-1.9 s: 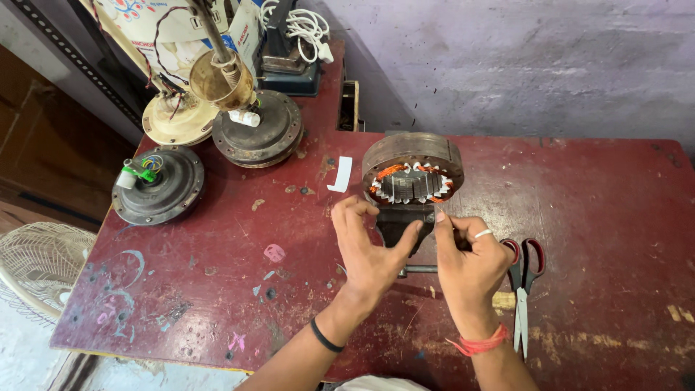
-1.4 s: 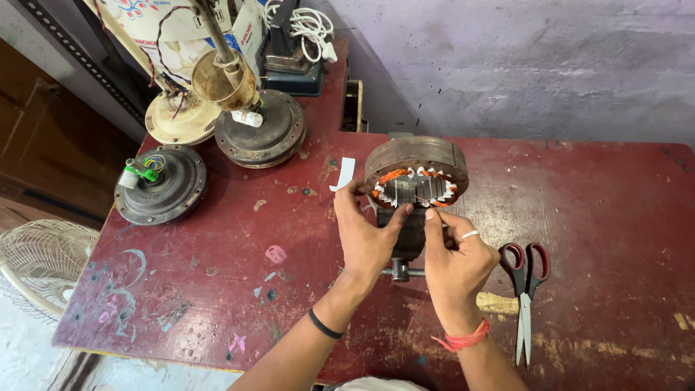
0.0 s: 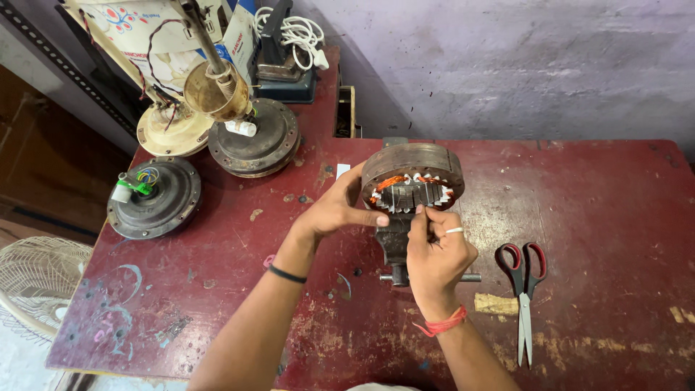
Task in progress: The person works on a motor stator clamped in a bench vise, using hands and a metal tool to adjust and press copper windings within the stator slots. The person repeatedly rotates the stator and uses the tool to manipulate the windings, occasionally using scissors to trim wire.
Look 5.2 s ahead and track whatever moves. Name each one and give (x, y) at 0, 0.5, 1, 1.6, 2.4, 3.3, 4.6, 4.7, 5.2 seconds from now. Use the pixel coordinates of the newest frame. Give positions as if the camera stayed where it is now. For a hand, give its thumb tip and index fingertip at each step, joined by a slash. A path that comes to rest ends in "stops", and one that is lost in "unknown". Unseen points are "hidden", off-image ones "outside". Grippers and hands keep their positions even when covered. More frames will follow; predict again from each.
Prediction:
thin copper wire strand: (419, 203) (417, 200) (406, 215) (405, 215) (400, 218) (411, 226) (410, 222) (410, 222) (413, 209)
left hand: (385, 227)/(391, 162) (374, 225)/(400, 197) (374, 228)/(397, 185) (372, 224)/(394, 184) (384, 225)/(391, 171) (381, 229)/(392, 188) (398, 221)/(398, 181) (399, 220)/(398, 181) (399, 220)/(392, 170)
right hand: (419, 210)/(424, 215) (416, 206)/(421, 212) (401, 229)/(409, 214) (400, 226)/(406, 211) (403, 228)/(404, 221) (410, 242)/(412, 238) (408, 236)/(415, 222) (408, 244)/(413, 238) (415, 212)/(416, 219)

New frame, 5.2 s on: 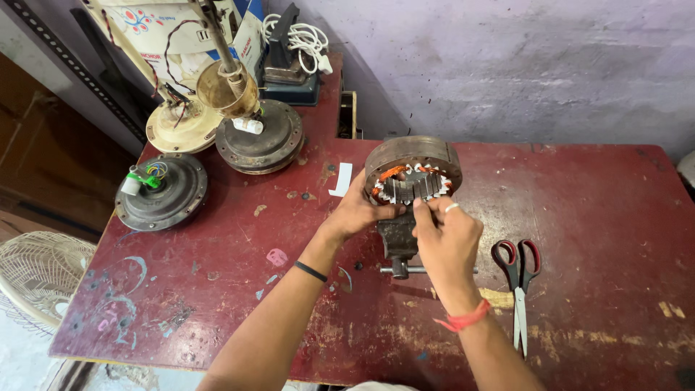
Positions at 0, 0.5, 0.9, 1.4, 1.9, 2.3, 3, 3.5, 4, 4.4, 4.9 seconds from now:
thin copper wire strand: (416, 200) (413, 205) (416, 220) (415, 218) (417, 215) (419, 198) (416, 206) (413, 202) (414, 202) (414, 204) (421, 214)
left hand: (402, 211)/(396, 164) (399, 212)/(404, 178) (401, 213)/(403, 176) (405, 212)/(397, 163) (404, 209)/(397, 164) (402, 211)/(400, 168) (401, 215)/(394, 158) (401, 215)/(394, 156) stops
right hand: (418, 202)/(418, 209) (411, 213)/(419, 204) (410, 228)/(412, 207) (412, 231)/(411, 210) (407, 225)/(412, 211) (416, 200)/(418, 212) (412, 213)/(422, 202) (413, 205)/(416, 207) (411, 205)/(414, 209) (408, 207)/(411, 210) (425, 207)/(449, 154)

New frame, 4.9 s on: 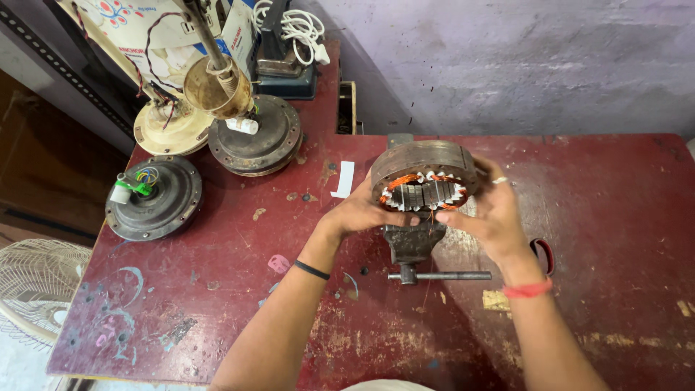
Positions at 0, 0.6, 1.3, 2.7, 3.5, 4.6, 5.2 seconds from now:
left hand: (412, 225)/(405, 153) (415, 220)/(406, 163) (417, 221)/(410, 166) (414, 220)/(404, 162) (420, 218)/(409, 169) (417, 221)/(404, 165) (411, 217)/(401, 164)
right hand: (438, 214)/(463, 155) (435, 212)/(435, 174) (434, 209)/(460, 181) (439, 224)/(445, 232) (439, 219)/(450, 157) (439, 236)/(443, 220) (418, 225)/(436, 227)

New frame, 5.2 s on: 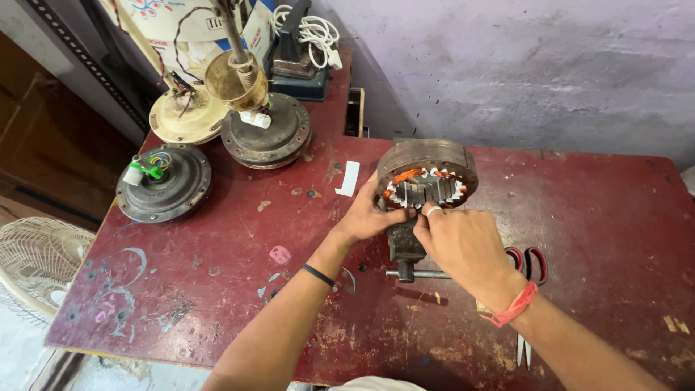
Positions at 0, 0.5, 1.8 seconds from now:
thin copper wire strand: (433, 219) (434, 223) (461, 204)
right hand: (417, 220)/(434, 225) (460, 216)/(472, 202) (457, 196)/(492, 190)

